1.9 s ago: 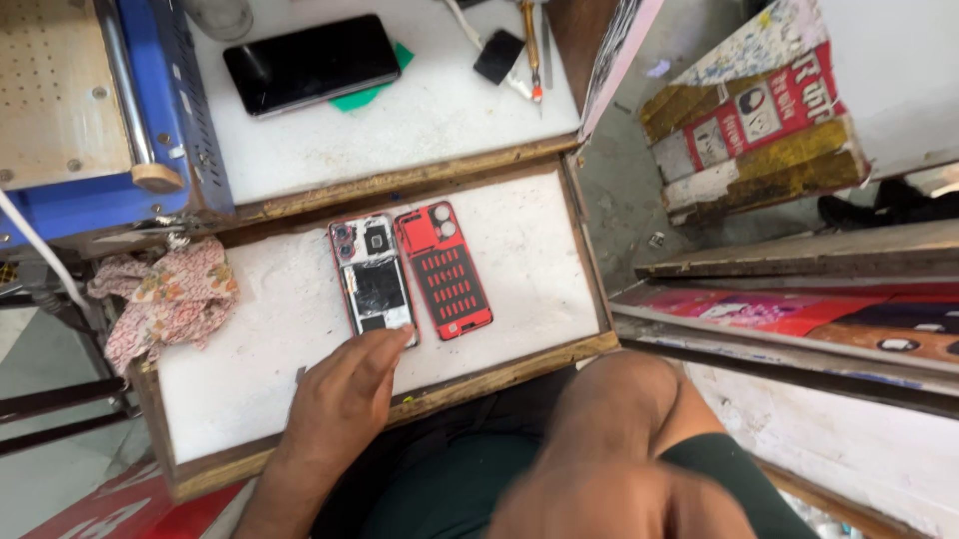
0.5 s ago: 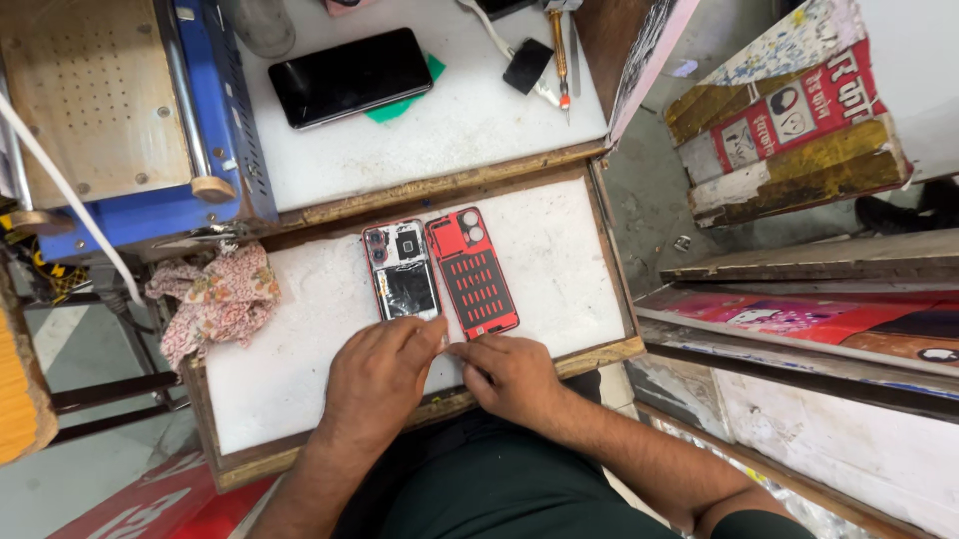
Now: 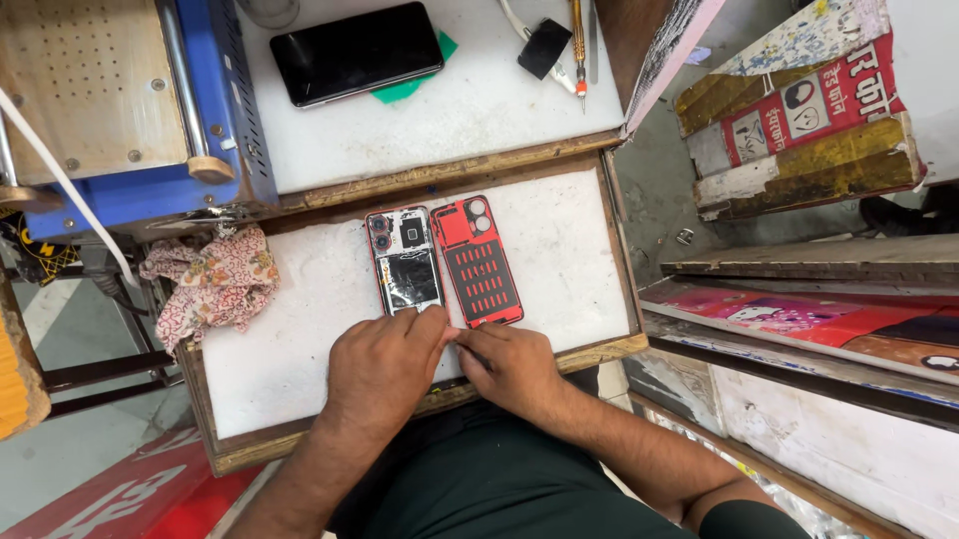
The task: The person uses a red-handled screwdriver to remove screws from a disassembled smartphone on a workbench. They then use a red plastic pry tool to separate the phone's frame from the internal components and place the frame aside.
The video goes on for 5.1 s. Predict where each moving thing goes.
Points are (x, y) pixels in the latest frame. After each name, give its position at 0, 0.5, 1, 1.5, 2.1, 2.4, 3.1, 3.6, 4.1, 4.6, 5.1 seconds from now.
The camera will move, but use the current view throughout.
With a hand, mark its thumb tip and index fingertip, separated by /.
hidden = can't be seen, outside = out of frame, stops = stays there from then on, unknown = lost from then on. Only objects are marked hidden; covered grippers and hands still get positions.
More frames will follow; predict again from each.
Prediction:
red-handled screwdriver: hidden hidden hidden hidden (390, 347) (381, 354) (365, 361) (361, 358) (374, 351) (378, 355) (376, 361)
left hand: (445, 336)/(436, 328) (445, 336)/(434, 321) (443, 338)/(433, 320) (439, 346)/(438, 328) (412, 343)/(388, 324) (401, 349)/(378, 330) (387, 357)/(363, 339) (384, 353)/(359, 336) (395, 346)/(371, 331) (400, 350)/(376, 334) (397, 357)/(374, 342)

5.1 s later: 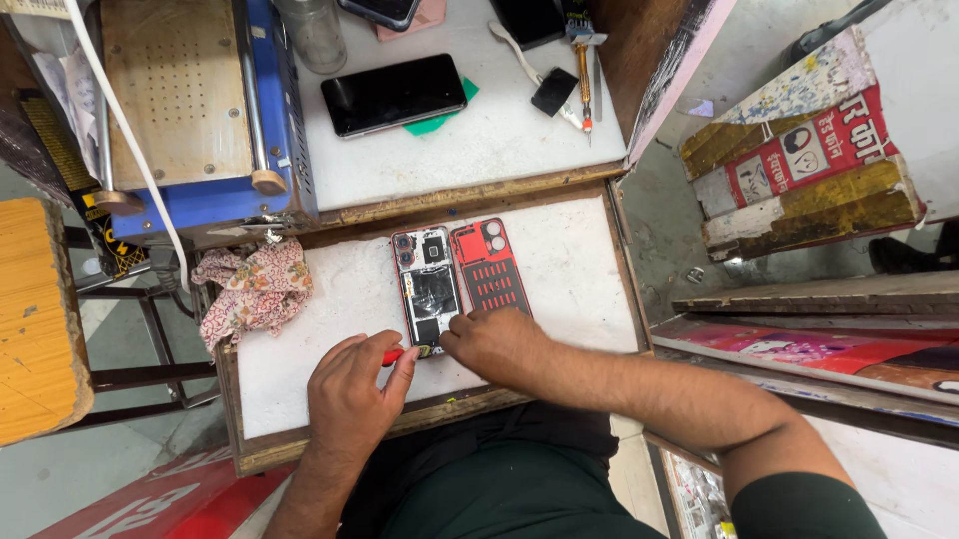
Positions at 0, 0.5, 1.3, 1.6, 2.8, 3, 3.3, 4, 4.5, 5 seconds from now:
red-handled screwdriver: (396, 355) (387, 341) (360, 350) (406, 341) (421, 312) (423, 312) (426, 313) stops
left hand: (415, 353)/(394, 336) (407, 341)/(387, 324) (377, 348)/(352, 312) (429, 366)/(399, 312) (437, 316)/(423, 292) (454, 327)/(443, 312) (443, 331)/(441, 315) (444, 322)/(428, 299) stops

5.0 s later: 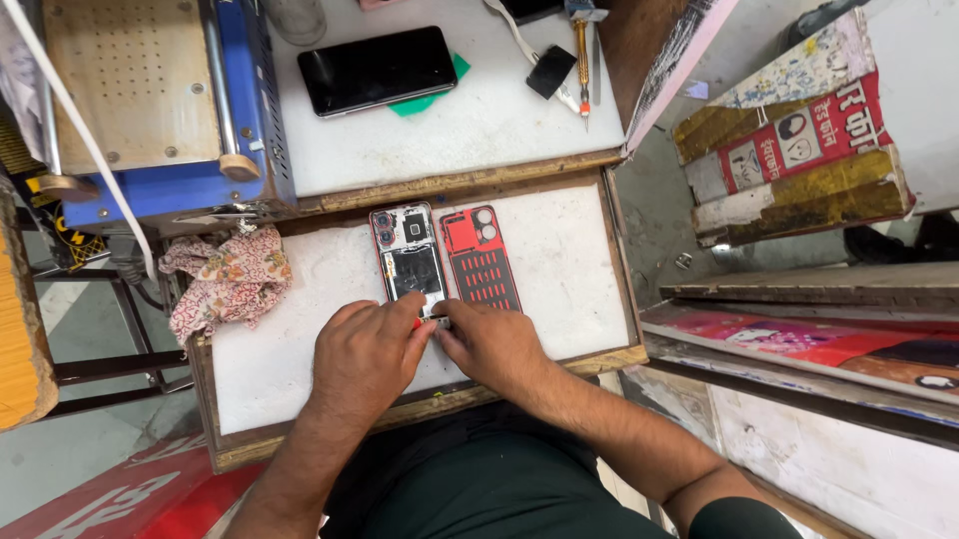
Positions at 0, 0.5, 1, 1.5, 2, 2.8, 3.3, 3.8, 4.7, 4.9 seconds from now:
red-handled screwdriver: (418, 322) (377, 326) (359, 333) (361, 330) (376, 334) (414, 329) hidden hidden hidden hidden
left hand: (431, 329)/(417, 297) (400, 326)/(370, 297) (386, 329)/(351, 308) (387, 325)/(353, 305) (402, 331)/(370, 306) (430, 331)/(416, 306) (440, 335)/(430, 315) (434, 337)/(424, 320) (445, 337)/(422, 332) (444, 338)/(436, 314)
right hand: (440, 335)/(442, 311) (438, 332)/(437, 322) (443, 331)/(435, 313) (441, 335)/(436, 318) (459, 313)/(459, 302) (501, 298)/(502, 288) (499, 302)/(493, 289) (458, 334)/(463, 324) (443, 340)/(445, 320) (444, 341)/(446, 319)

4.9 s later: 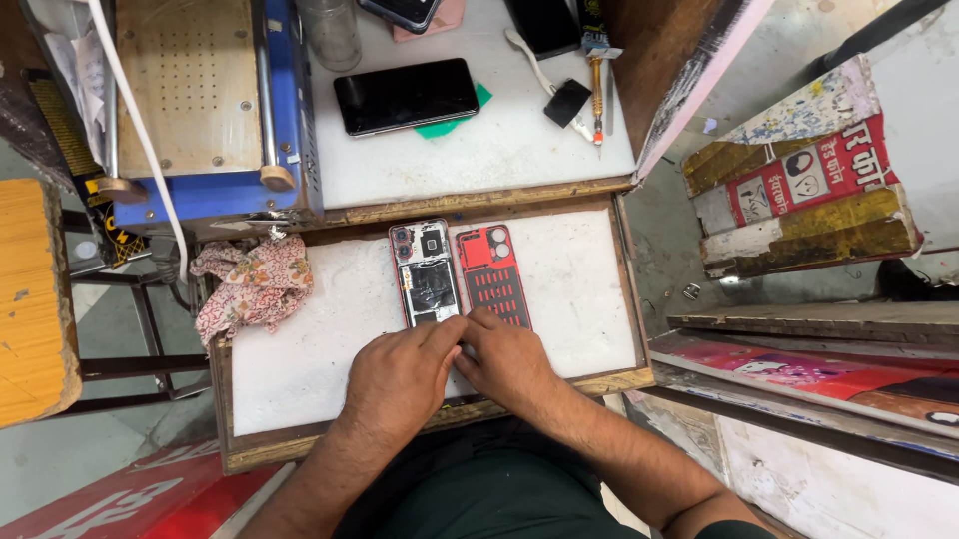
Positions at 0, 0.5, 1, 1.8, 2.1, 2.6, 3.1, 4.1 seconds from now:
red-handled screwdriver: hidden hidden (441, 339) (395, 336) (395, 334) (392, 332) (389, 329) (428, 320)
left hand: (456, 350)/(450, 325) (453, 348)/(443, 326) (450, 344)/(432, 332) (420, 334)/(394, 316) (421, 332)/(395, 315) (416, 332)/(395, 316) (412, 329)/(384, 302) (447, 324)/(427, 298)
right hand: (455, 354)/(458, 333) (450, 351)/(457, 335) (446, 354)/(453, 343) (456, 353)/(450, 336) (457, 348)/(451, 331) (448, 345)/(446, 331) (483, 315)/(487, 305) (676, 230)/(683, 209)

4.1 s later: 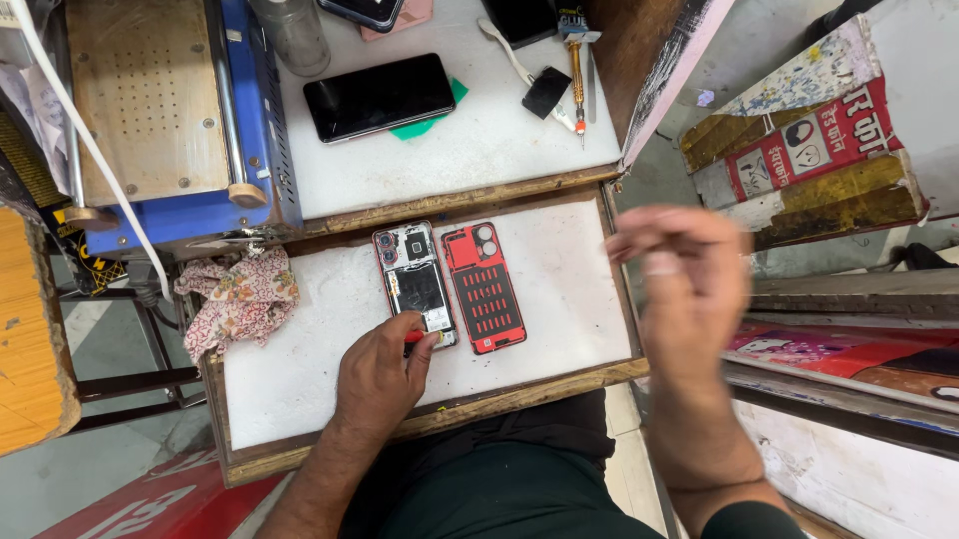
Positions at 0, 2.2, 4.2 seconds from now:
red-handled screwdriver: (415, 337) (413, 342) (306, 496)
left hand: (436, 339)/(413, 316) (433, 347)/(411, 321) (320, 502)/(328, 439)

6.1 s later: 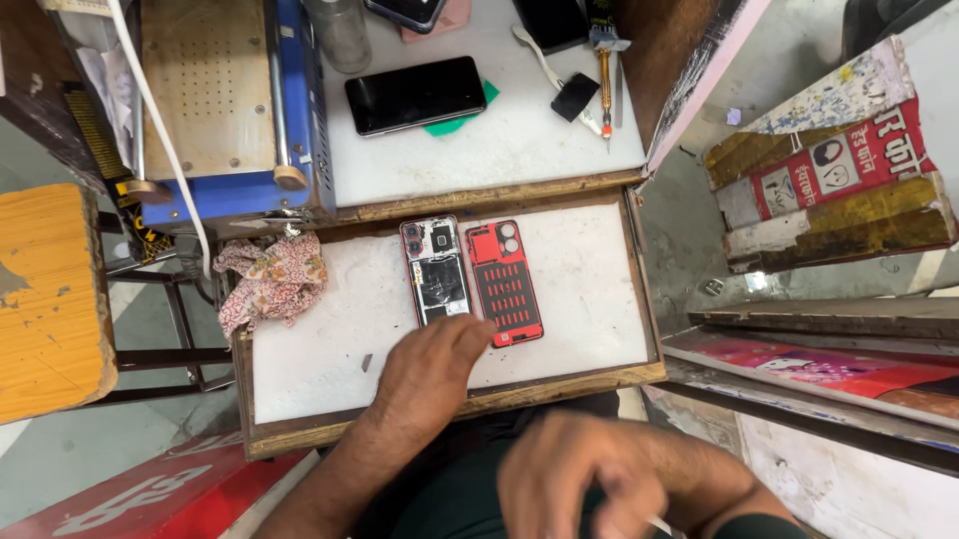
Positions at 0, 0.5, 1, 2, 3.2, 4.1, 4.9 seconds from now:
left hand: (473, 349)/(483, 332) (480, 345)/(475, 324) (473, 347)/(476, 323) (470, 343)/(472, 314) (429, 339)/(407, 320) (438, 344)/(415, 328) (427, 326)/(408, 310)

